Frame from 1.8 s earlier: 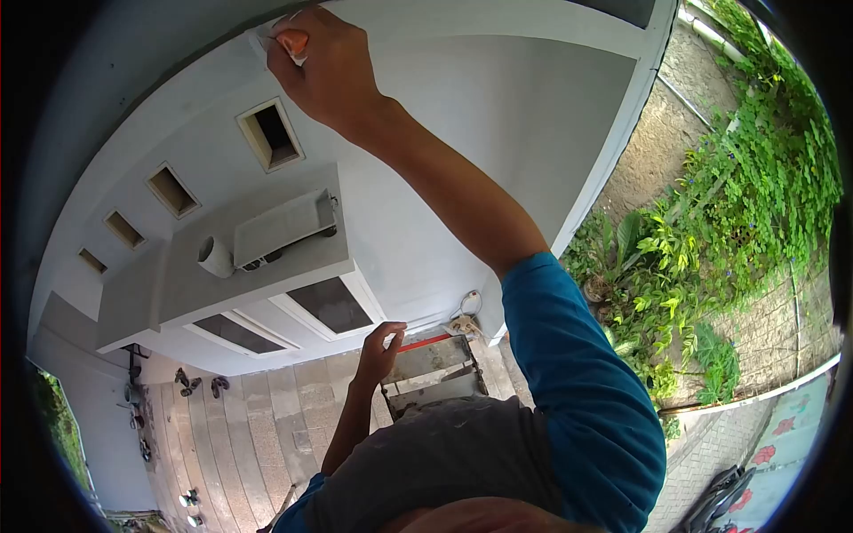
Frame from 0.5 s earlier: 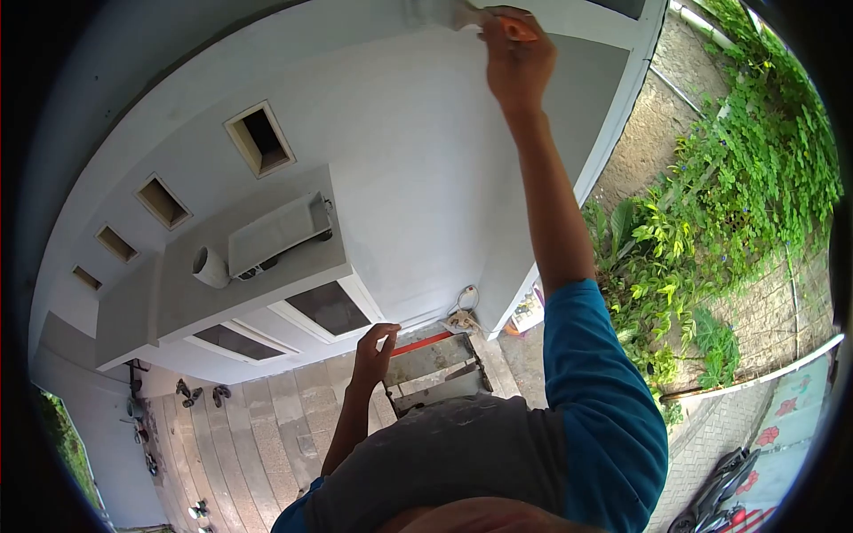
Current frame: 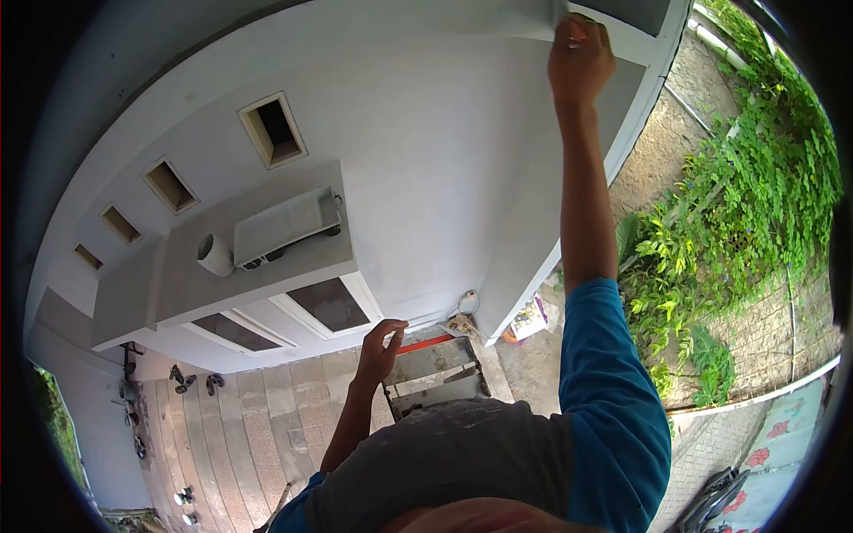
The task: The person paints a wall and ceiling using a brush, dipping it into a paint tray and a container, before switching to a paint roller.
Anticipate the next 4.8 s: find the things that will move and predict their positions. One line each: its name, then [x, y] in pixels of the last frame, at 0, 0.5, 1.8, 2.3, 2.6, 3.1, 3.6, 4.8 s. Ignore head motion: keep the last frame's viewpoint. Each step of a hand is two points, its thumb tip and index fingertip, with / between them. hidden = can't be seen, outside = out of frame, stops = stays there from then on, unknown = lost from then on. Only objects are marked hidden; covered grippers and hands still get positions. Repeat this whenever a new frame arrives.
paint brush with orange-tipped handle: [562, 16] [293, 30] [479, 36] [408, 37] [455, 22] [657, 56] [543, 19] [533, 49]
left hand: [402, 331]/[404, 326] [383, 338]/[388, 335] [376, 334]/[381, 332] [390, 324]/[395, 321] [402, 323]/[408, 319] [416, 320]/[422, 318] [423, 317]/[428, 317] [418, 323]/[422, 322]
right hand: [567, 22]/[566, 18] [303, 4]/outside [498, 47]/[503, 44] [406, 62]/[409, 60] [480, 17]/[482, 16] [668, 50]/[665, 51] [566, 20]/[567, 18] [546, 60]/[551, 57]

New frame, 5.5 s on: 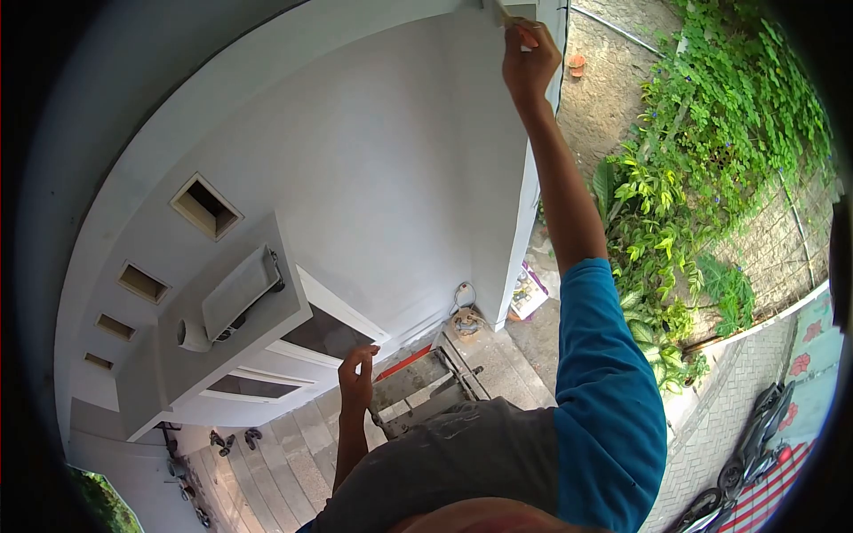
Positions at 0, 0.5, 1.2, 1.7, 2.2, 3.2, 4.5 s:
paint brush with orange-tipped handle: [501, 15] [515, 0] [562, 31] outside outside outside outside
left hand: [367, 354]/[374, 352] [365, 354]/[372, 352] [373, 349]/[380, 348] [374, 344]/[380, 343] [369, 340]/[376, 339] [371, 338]/[377, 337] [367, 331]/[374, 330]
right hand: [513, 26]/[514, 21] outside [581, 44]/[577, 36] outside outside outside outside

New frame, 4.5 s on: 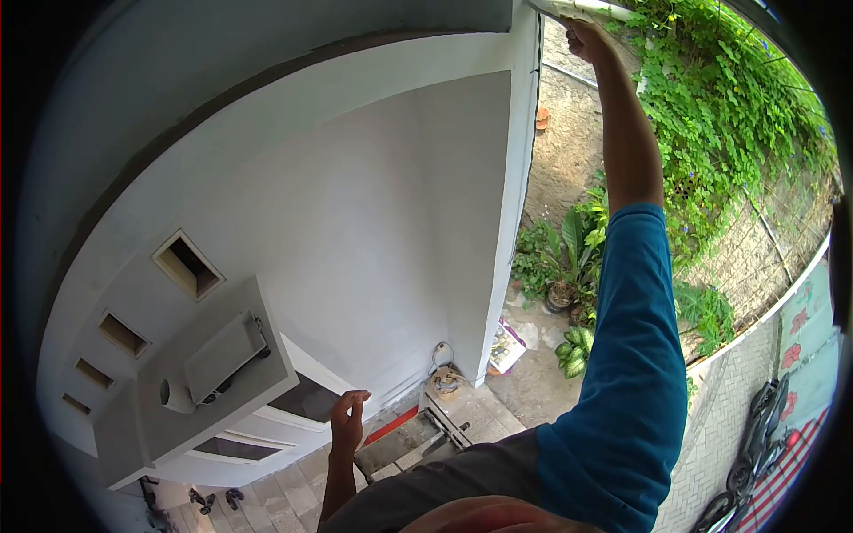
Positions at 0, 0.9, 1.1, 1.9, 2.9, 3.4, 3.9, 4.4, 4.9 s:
paint brush with orange-tipped handle: [549, 13] [543, 22] [541, 24] hidden hidden [525, 169] [521, 272] [460, 368] [461, 377]
left hand: [358, 397]/[365, 396] [358, 400]/[365, 399] [364, 400]/[371, 399] [359, 403]/[366, 403] [356, 410]/[364, 408] [370, 406]/[378, 405] [437, 426]/[436, 418] [444, 437]/[442, 424] [440, 440]/[441, 426]
right hand: [559, 14]/[563, 22] outside [578, 40]/[557, 26] outside [573, 81]/[557, 71] [539, 191]/[529, 174] [529, 291]/[531, 276] [469, 390]/[469, 374] [469, 399]/[470, 386]

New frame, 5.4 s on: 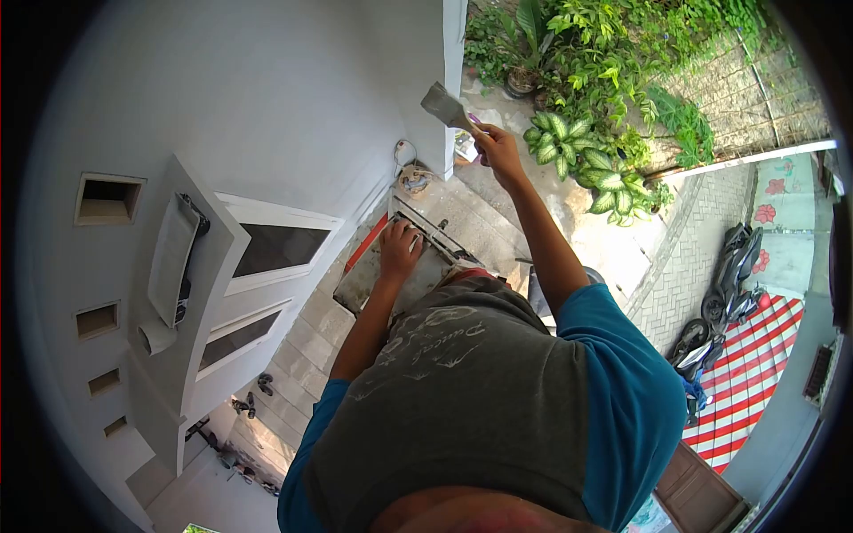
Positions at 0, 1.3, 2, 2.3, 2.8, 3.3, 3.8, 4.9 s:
paint brush with orange-tipped handle: [453, 113] [471, 53] outside outside outside outside outside [473, 9]
left hand: [420, 238]/[417, 230] [405, 224]/[398, 216] stops
right hand: [473, 130]/[466, 128] [489, 69]/[482, 71] outside outside outside outside outside [485, 15]/[485, 23]

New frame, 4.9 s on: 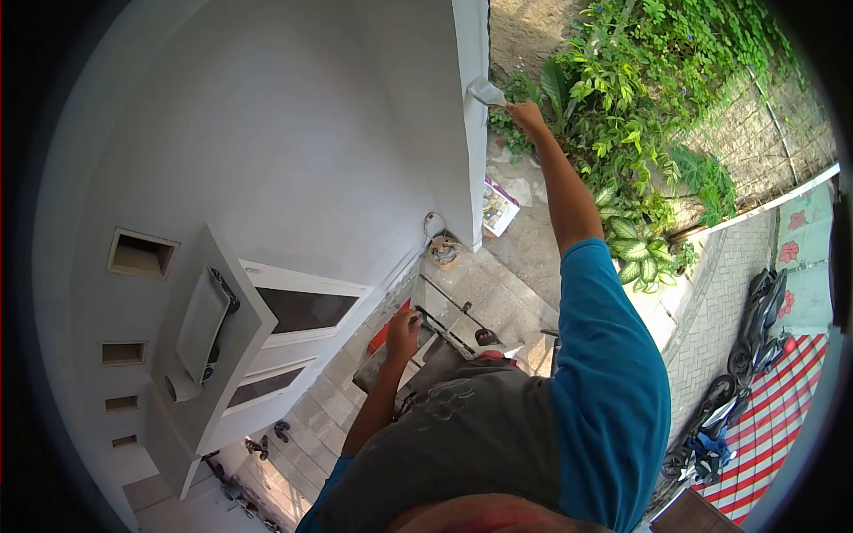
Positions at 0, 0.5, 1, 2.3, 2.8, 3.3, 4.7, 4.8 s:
paint brush with orange-tipped handle: [492, 96] [488, 93] [484, 90] [373, 190] [185, 289] [171, 337] [180, 331] [183, 329]
left hand: [420, 322]/[417, 314] [422, 321]/[417, 314] [421, 321]/[416, 314] [404, 334]/[395, 321] [374, 356]/[368, 352] [294, 365]/[285, 363] [244, 352]/[241, 354] [245, 352]/[241, 355]
right hand: [503, 102]/[503, 111] [515, 1]/[509, 10] [499, 98]/[500, 108] [405, 196]/[408, 196] [193, 271]/[197, 265] [153, 335]/[159, 320] [158, 315]/[168, 310] [161, 314]/[171, 310]

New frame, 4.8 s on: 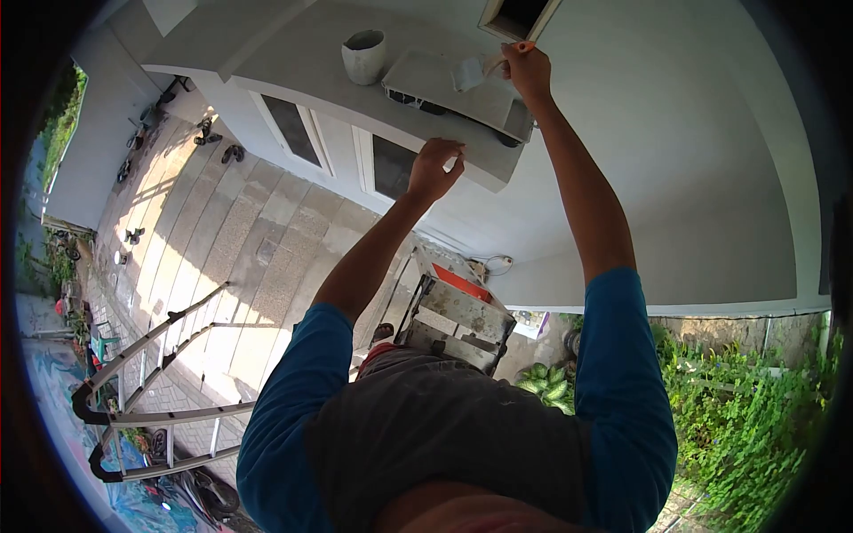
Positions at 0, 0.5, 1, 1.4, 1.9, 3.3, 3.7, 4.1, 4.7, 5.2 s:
paint brush with orange-tipped handle: [477, 72] [528, 97] [636, 279] [693, 346] [737, 350] [744, 322] [747, 322] [748, 341] [753, 342] [753, 351]
thin black cable: [746, 316] [746, 316] [746, 316] [746, 316] [746, 316] [746, 316] [746, 316] [746, 316] [756, 320] [765, 333]
left hand: [461, 159]/[459, 156] [461, 158]/[461, 154] [507, 173]/[510, 172] [605, 245]/[609, 246] [632, 274]/[635, 275] [597, 239]/[598, 242] [610, 250]/[606, 254] [602, 246]/[596, 251] stops
right hand: [501, 45]/[503, 59] [566, 106]/[563, 111] [652, 305]/[646, 303] [693, 374]/[689, 371] [732, 363]/[733, 361] [735, 338]/[736, 326] [736, 338]/[736, 332] [743, 348]/[746, 344] [747, 314]/[749, 326] [746, 329]/[749, 336]

